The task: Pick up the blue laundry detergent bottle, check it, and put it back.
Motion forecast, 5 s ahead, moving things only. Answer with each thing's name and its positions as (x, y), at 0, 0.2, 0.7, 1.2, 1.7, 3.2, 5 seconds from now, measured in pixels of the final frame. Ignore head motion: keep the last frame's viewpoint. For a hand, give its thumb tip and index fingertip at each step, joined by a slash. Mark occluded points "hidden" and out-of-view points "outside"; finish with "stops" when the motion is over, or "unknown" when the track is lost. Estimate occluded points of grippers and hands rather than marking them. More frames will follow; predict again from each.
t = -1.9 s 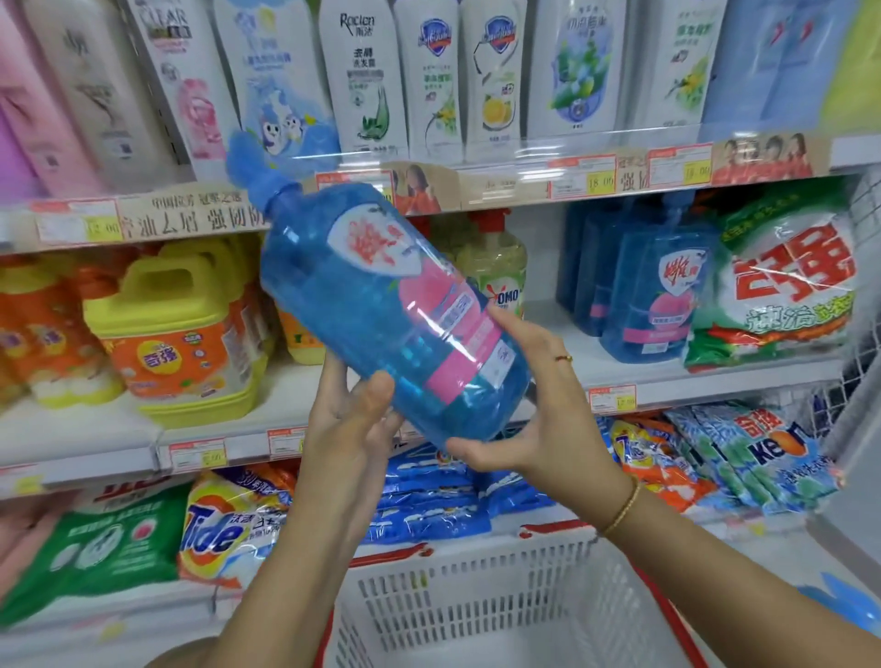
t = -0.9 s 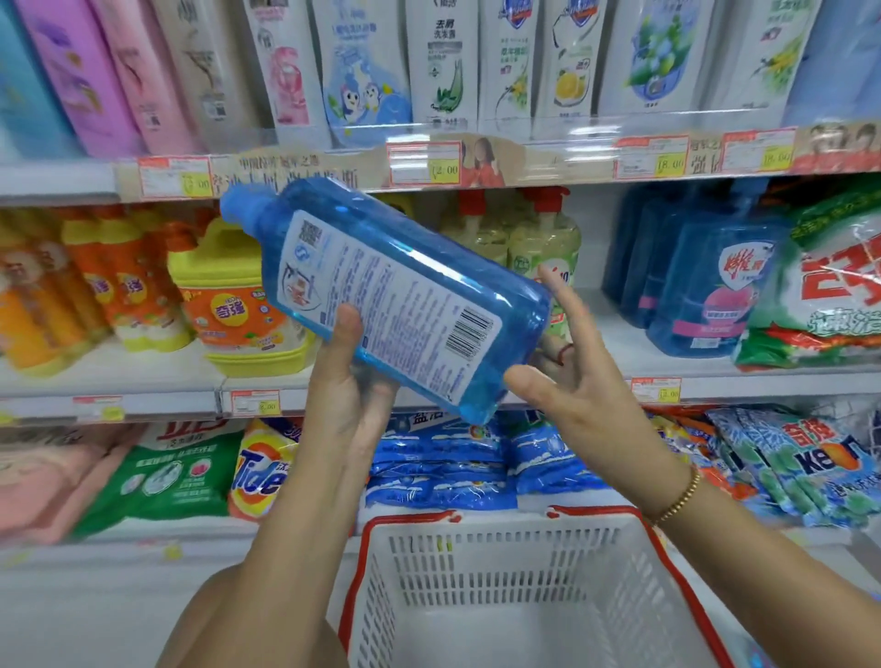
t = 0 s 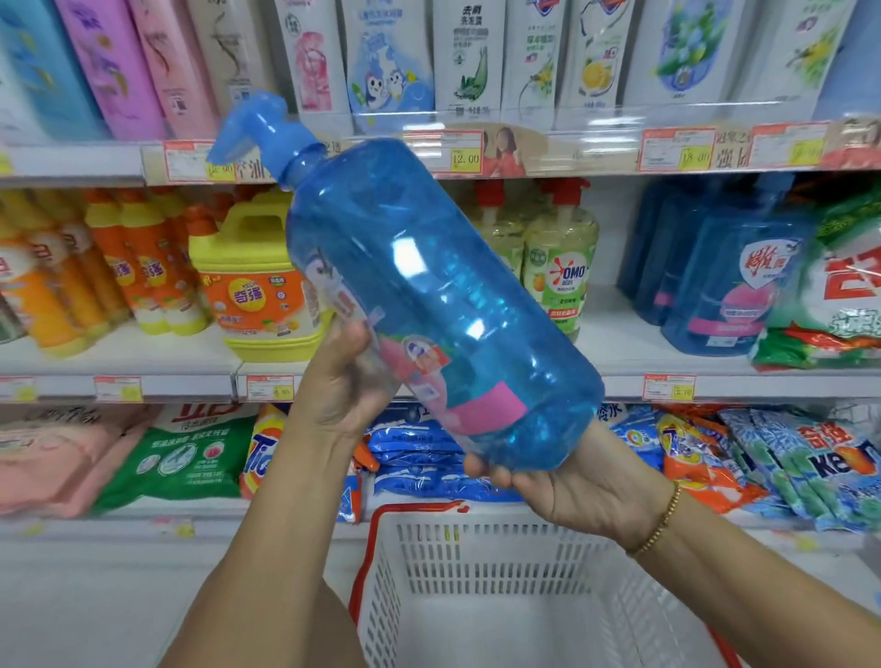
blue pump detergent bottle: (434, 303) (439, 298) (441, 313) (570, 291) (794, 258) (670, 264) (618, 243)
left hand: (375, 318)/(397, 266) (381, 292)/(397, 257) (381, 290)/(432, 285) (544, 293)/(524, 259) (754, 319)/(766, 191) (673, 257)/(628, 233) (611, 287)/(595, 292)
right hand: (511, 381)/(443, 421) (542, 338)/(475, 370) (537, 337)/(496, 326) (671, 333)/(617, 304) (722, 321)/(753, 283) (643, 334)/(679, 306) (711, 343)/(759, 304)

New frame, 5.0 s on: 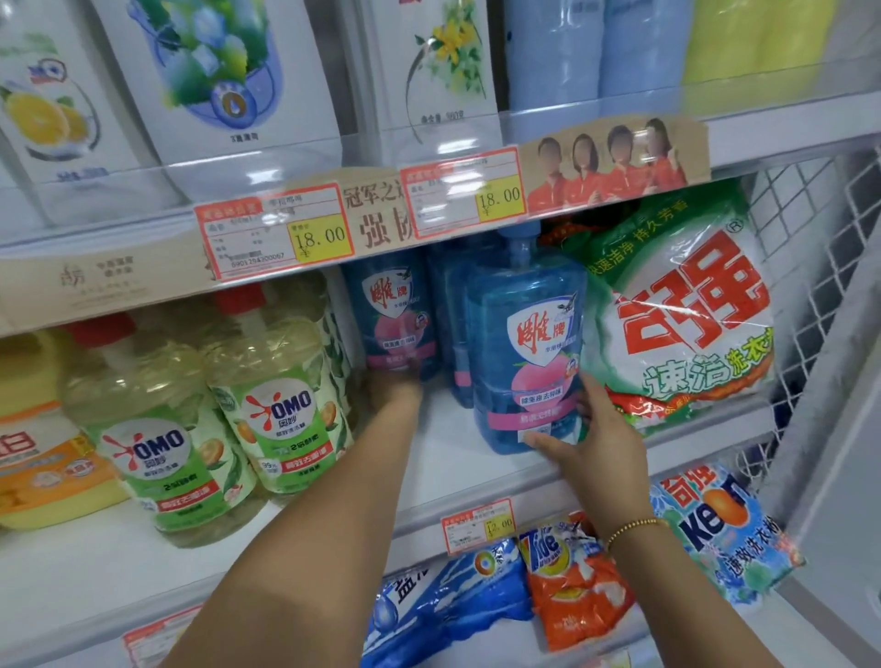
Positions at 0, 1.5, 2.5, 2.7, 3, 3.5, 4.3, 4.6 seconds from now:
blue pump detergent bottle: hidden outside (438, 652) (422, 552) (414, 396) (415, 372) (399, 341) (401, 342)
left hand: (412, 365)/(400, 372) outside outside outside/(442, 609) (434, 448)/(443, 437) (434, 453)/(398, 408) (424, 393)/(391, 392) (424, 393)/(376, 385)
right hand: (521, 439)/(564, 370) outside (386, 400)/(451, 407) (396, 384)/(430, 346) (421, 416)/(475, 367) (440, 435)/(451, 404) (492, 417)/(535, 386) (494, 418)/(563, 373)

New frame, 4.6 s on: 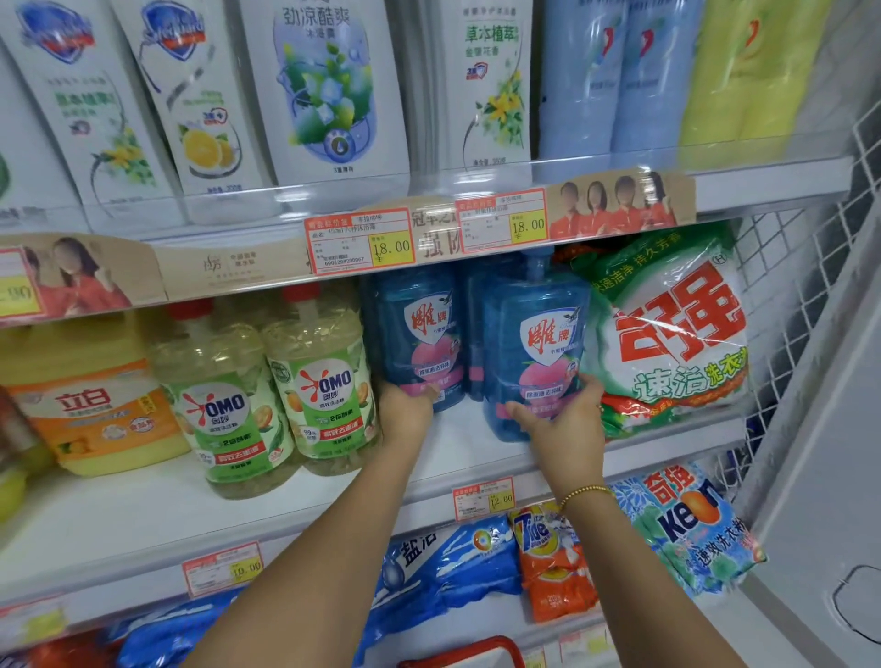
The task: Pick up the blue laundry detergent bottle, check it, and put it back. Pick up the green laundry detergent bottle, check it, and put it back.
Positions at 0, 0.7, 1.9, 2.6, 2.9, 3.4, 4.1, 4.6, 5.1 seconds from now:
green OMO bottle with red pump: (324, 386) (324, 386) (354, 372) (413, 417) (402, 579) (164, 582) outside outside outside
left hand: (441, 384)/(397, 375) (453, 377)/(394, 367) (367, 434)/(336, 401) (436, 447)/(434, 431) outside/(401, 584) outside/(173, 584) outside/(40, 576) outside outside/(88, 505)
right hand: (503, 407)/(565, 374) (493, 422)/(562, 382) (366, 422)/(378, 385) (438, 429)/(458, 440) outside/(425, 600) outside/(180, 588) outside/(170, 555) outside/(53, 620) outside/(96, 601)

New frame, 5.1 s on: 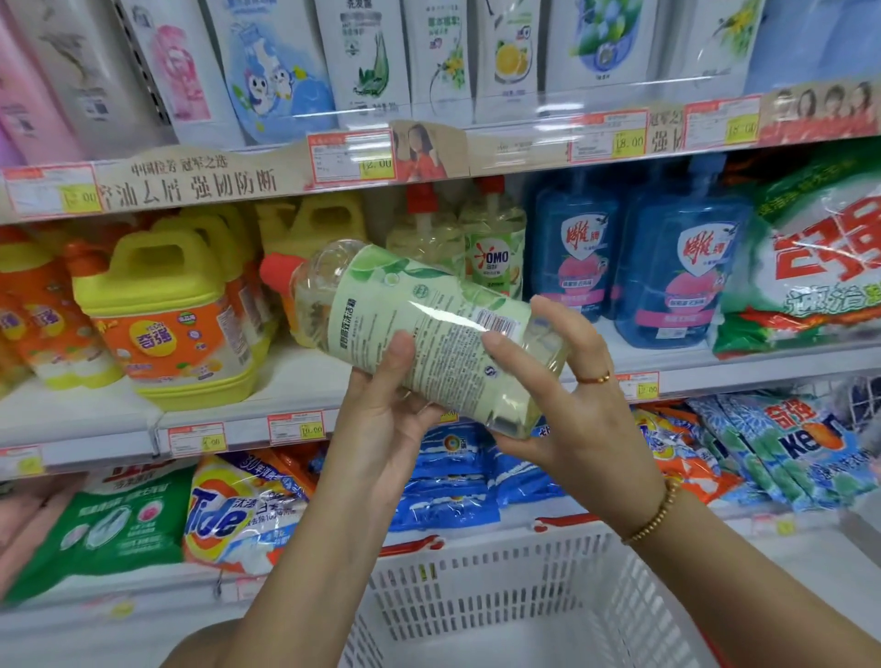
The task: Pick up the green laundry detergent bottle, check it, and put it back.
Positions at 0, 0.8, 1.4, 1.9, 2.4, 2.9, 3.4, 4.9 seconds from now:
green OMO bottle with red pump: (429, 335) (434, 350) (529, 392) (790, 434) (811, 530) (790, 623) (777, 624) (777, 624)
green OMO bottle with red pump: (493, 248) (493, 248) (493, 248) (493, 248) (493, 248) (493, 248) (493, 248) (517, 264)
left hand: (416, 340)/(413, 313) (380, 333)/(398, 307) (442, 349)/(493, 346) (751, 454)/(688, 336) (788, 563)/(770, 496) (713, 579)/(719, 575) (703, 433)/(719, 425) (549, 297)/(503, 287)
right hand: (491, 421)/(491, 331) (547, 367)/(457, 393) (626, 334)/(505, 453) (830, 399)/(782, 286) (786, 554)/(788, 469) (759, 635)/(790, 585) (767, 477)/(764, 436) (600, 339)/(601, 332)

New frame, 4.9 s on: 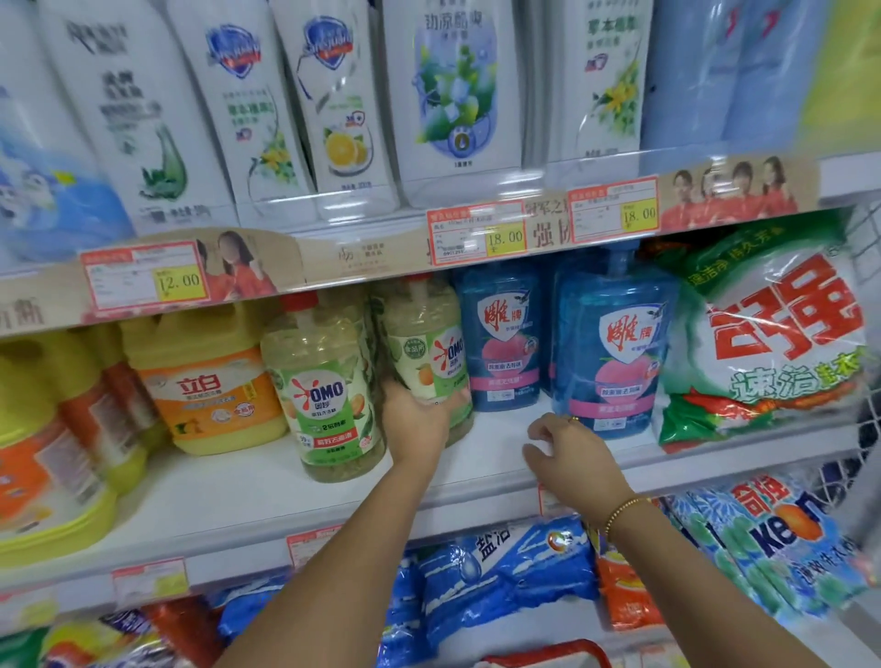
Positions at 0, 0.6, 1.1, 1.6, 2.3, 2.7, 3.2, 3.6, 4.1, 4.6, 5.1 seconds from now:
green OMO bottle with red pump: (427, 355) (491, 485) (324, 573) (171, 535) (152, 629) (162, 584) outside outside outside outside outside
left hand: (468, 389)/(418, 377) (559, 550)/(500, 469) outside/(323, 522) (299, 614)/(259, 499) (108, 655)/(242, 481) (184, 551)/(233, 457) outside/(168, 507) (187, 526)/(293, 488) (501, 521)/(507, 481) outside/(874, 556) outside
right hand: (529, 437)/(533, 425) (604, 561)/(596, 444) (376, 656)/(372, 524) outside/(323, 522) outside/(322, 552) outside/(304, 529) outside/(316, 582) (385, 662)/outside (758, 593)/outside outside outside

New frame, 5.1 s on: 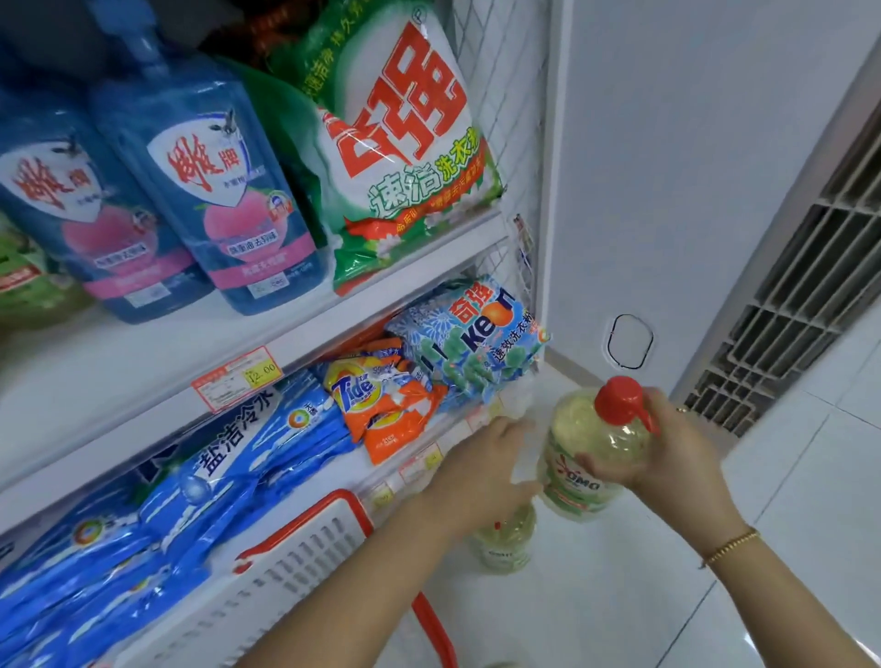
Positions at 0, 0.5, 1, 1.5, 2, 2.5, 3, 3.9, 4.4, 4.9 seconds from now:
green OMO bottle with red pump: (592, 452) (565, 515) (516, 543) stops
green OMO bottle with red pump: (21, 275) (21, 275) (21, 275) (21, 275) outside outside outside outside outside hidden
left hand: (546, 479)/(535, 410) (500, 527)/(505, 478) (363, 440)/(348, 487) outside outside outside outside outside unknown
right hand: (574, 464)/(611, 400) (540, 524)/(580, 481) (450, 413)/(444, 410) outside/(20, 301) outside/(34, 239) outside/(3, 262) outside outside outside unknown

